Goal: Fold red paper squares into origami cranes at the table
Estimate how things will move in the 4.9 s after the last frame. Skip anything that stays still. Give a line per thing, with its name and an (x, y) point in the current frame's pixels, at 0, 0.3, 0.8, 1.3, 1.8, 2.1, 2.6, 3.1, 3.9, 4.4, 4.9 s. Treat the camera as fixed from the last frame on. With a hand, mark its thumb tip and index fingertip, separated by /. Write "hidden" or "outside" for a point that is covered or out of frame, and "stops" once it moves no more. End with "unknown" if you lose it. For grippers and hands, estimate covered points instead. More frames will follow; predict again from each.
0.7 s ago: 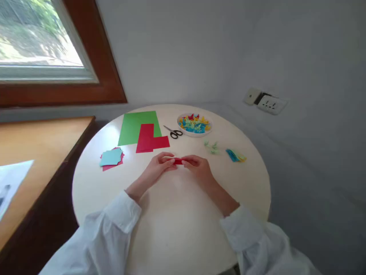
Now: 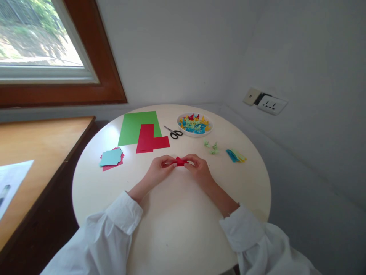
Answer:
small folded red paper: (180, 161) (180, 163) (179, 168) (179, 172) stops
left hand: (177, 164)/(179, 164) (177, 164)/(179, 164) (172, 168)/(177, 169) (169, 183)/(176, 176) (169, 188)/(177, 177) (169, 189)/(177, 176) (169, 190)/(176, 175) (170, 188)/(175, 174) (175, 197)/(181, 179) (175, 194)/(177, 178) (173, 199)/(181, 180)
right hand: (185, 164)/(182, 160) (184, 165)/(182, 162) (184, 168)/(180, 168) (184, 173)/(180, 176) (182, 171)/(182, 175) (182, 169)/(181, 172) stops

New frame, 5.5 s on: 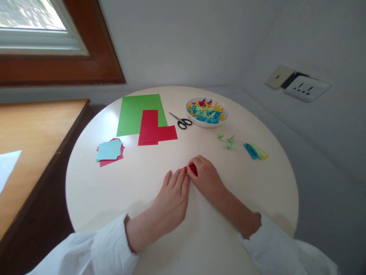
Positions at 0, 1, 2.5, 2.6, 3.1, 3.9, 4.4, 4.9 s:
small folded red paper: (188, 169) (188, 167) (179, 172) (179, 173) (181, 175) (181, 177) (180, 177) (183, 174)
left hand: (182, 196)/(189, 176) (187, 190)/(189, 172) (180, 173)/(183, 172) (180, 173)/(183, 172) (180, 175)/(183, 177) (180, 176)/(181, 179) (178, 176)/(179, 180) (180, 172)/(182, 173)
right hand: (191, 166)/(189, 169) (190, 165)/(187, 164) (186, 170)/(184, 173) (187, 170)/(184, 174) (186, 172)/(184, 176) (187, 176)/(185, 178) (188, 175)/(186, 178) (191, 169)/(188, 172)

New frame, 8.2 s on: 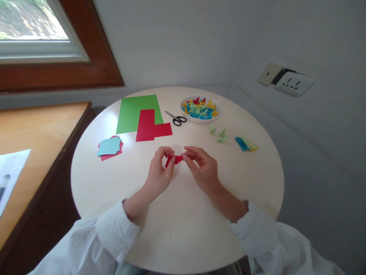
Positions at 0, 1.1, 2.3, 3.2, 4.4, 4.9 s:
small folded red paper: (174, 160) (175, 160) (179, 156) (181, 149) (180, 150) (183, 156)
left hand: (173, 158)/(174, 156) (174, 158)/(174, 155) (177, 158)/(173, 154) (178, 153)/(171, 150) (178, 155)/(172, 147) (177, 163)/(178, 150)
right hand: (184, 157)/(184, 148) (184, 156)/(183, 148) (184, 157)/(183, 147) (185, 152)/(183, 153) (185, 156)/(178, 156) (184, 156)/(188, 156)

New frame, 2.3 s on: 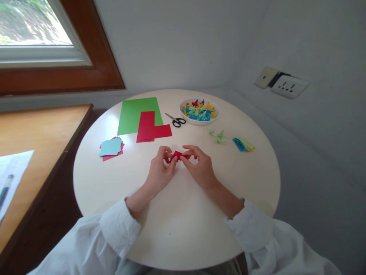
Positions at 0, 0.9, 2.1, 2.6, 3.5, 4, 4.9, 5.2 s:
left hand: (176, 158)/(173, 154) (177, 153)/(170, 150) (177, 155)/(171, 148) (176, 162)/(177, 150) (180, 157)/(180, 155) (180, 155)/(181, 156) (180, 156)/(180, 159) (178, 153)/(177, 157)
right hand: (182, 157)/(182, 147) (184, 153)/(182, 153) (184, 156)/(177, 156) (183, 156)/(187, 156) (181, 158)/(183, 158) stops

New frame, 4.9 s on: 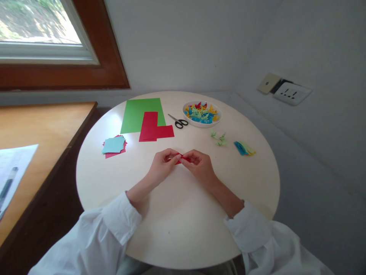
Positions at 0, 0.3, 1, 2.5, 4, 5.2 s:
small folded red paper: (180, 158) (178, 157) (178, 157) (179, 155) (186, 153) (187, 155)
right hand: (180, 160)/(183, 160) (181, 157)/(184, 157) (183, 155)/(182, 159) (184, 155)/(185, 158) (186, 154)/(186, 147) (182, 158)/(184, 145)

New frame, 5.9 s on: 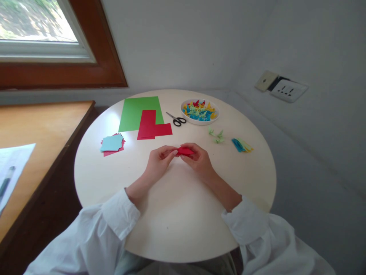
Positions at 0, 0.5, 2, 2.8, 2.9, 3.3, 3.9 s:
right hand: (181, 157)/(182, 148) (183, 152)/(183, 152) stops

